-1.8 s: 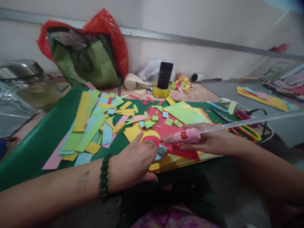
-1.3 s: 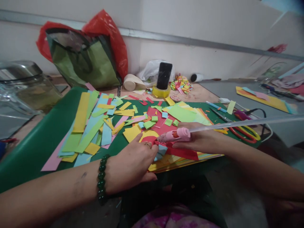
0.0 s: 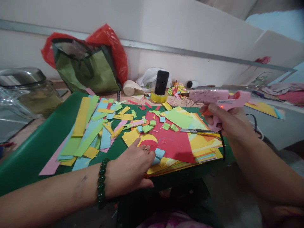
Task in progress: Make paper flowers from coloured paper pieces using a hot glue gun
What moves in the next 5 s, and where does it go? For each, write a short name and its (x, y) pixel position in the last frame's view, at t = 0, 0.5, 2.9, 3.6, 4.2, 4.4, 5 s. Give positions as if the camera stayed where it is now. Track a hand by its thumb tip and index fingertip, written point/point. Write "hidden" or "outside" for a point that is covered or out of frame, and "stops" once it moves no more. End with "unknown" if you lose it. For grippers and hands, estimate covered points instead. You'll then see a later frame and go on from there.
pink hot glue gun: (221, 101) (173, 135) (205, 112) (199, 111) stops
folded light blue paper petal: (162, 119) (162, 119) (162, 119) (165, 117) (168, 116) (165, 130) (159, 141)
right hand: (204, 105)/(202, 112) (167, 145)/(161, 139) (199, 115)/(209, 120) (162, 121)/(162, 118) (168, 115)/(166, 114) (165, 127)/(166, 125) (156, 139)/(159, 138)

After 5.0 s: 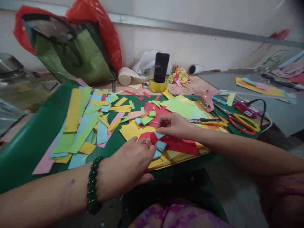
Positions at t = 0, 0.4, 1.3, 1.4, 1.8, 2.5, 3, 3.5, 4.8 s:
folded light blue paper petal: (159, 134) (160, 140) (158, 139) (158, 139) (157, 139) (157, 140) (157, 141) hidden (157, 148)
left hand: (150, 177)/(149, 156) (151, 178)/(149, 157) (151, 176)/(149, 156) (151, 174)/(149, 156) (150, 173)/(149, 156) (155, 190)/(149, 155) (156, 189)/(149, 156) (163, 180)/(153, 150) (161, 182)/(146, 156)
right hand: (155, 131)/(159, 130) (155, 134)/(160, 134) (159, 133)/(159, 135) (159, 134)/(159, 135) (159, 133)/(156, 135) (163, 141)/(161, 145) (164, 140)/(159, 144) (171, 133)/(160, 135) unknown

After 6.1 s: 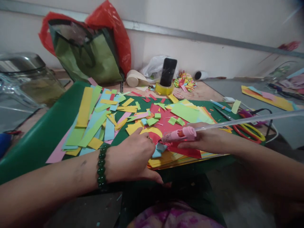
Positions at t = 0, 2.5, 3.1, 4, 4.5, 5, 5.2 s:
pink hot glue gun: (181, 135) (172, 130) (191, 121) (209, 103) stops
folded light blue paper petal: (144, 122) (144, 122) (144, 122) (144, 122) (144, 122) (151, 114) (154, 111)
right hand: (178, 146)/(167, 141) (170, 141)/(160, 133) (184, 134)/(171, 127) (207, 110)/(220, 116) (151, 122)/(153, 120) (151, 117)/(147, 117) (157, 108)/(153, 109)

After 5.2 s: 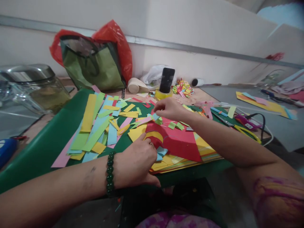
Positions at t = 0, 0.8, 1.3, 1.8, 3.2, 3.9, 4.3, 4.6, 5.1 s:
folded light blue paper petal: (155, 117) (164, 140) (163, 142) (163, 143) (162, 144) (161, 146) stops
right hand: (157, 113)/(153, 114) (164, 140)/(164, 138) (164, 141)/(164, 143) (163, 141)/(163, 143) (164, 140)/(164, 143) (164, 147)/(162, 150) (166, 146)/(161, 147) (166, 147)/(163, 149) (166, 145)/(164, 149)

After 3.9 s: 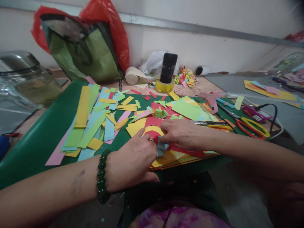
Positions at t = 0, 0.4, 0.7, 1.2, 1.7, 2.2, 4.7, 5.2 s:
pink hot glue gun: (211, 99) (211, 99) (211, 99) (211, 99) (211, 99) (211, 99) (225, 91) (230, 113)
paper flower with red base and blue petals: (158, 144) (159, 144) (158, 145) (159, 146) (158, 144) (152, 146) (157, 145) (158, 146)
left hand: (159, 181)/(152, 154) (158, 181)/(153, 154) (159, 181)/(154, 153) (158, 181)/(152, 155) (161, 163)/(151, 152) (147, 133)/(154, 139) (147, 148)/(149, 152) (146, 151)/(149, 154)
right hand: (164, 142)/(162, 144) (166, 141)/(161, 142) (166, 142)/(163, 144) (167, 140)/(164, 144) (171, 132)/(163, 135) (171, 139)/(161, 139) (217, 95)/(223, 101) (217, 116)/(204, 111)

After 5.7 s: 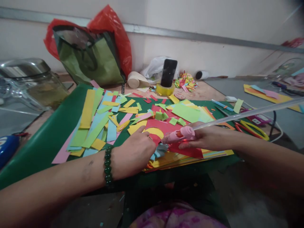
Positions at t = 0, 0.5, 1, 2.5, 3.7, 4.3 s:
pink hot glue gun: (199, 124) (178, 133) (179, 133) (178, 129) (215, 102) (212, 104)

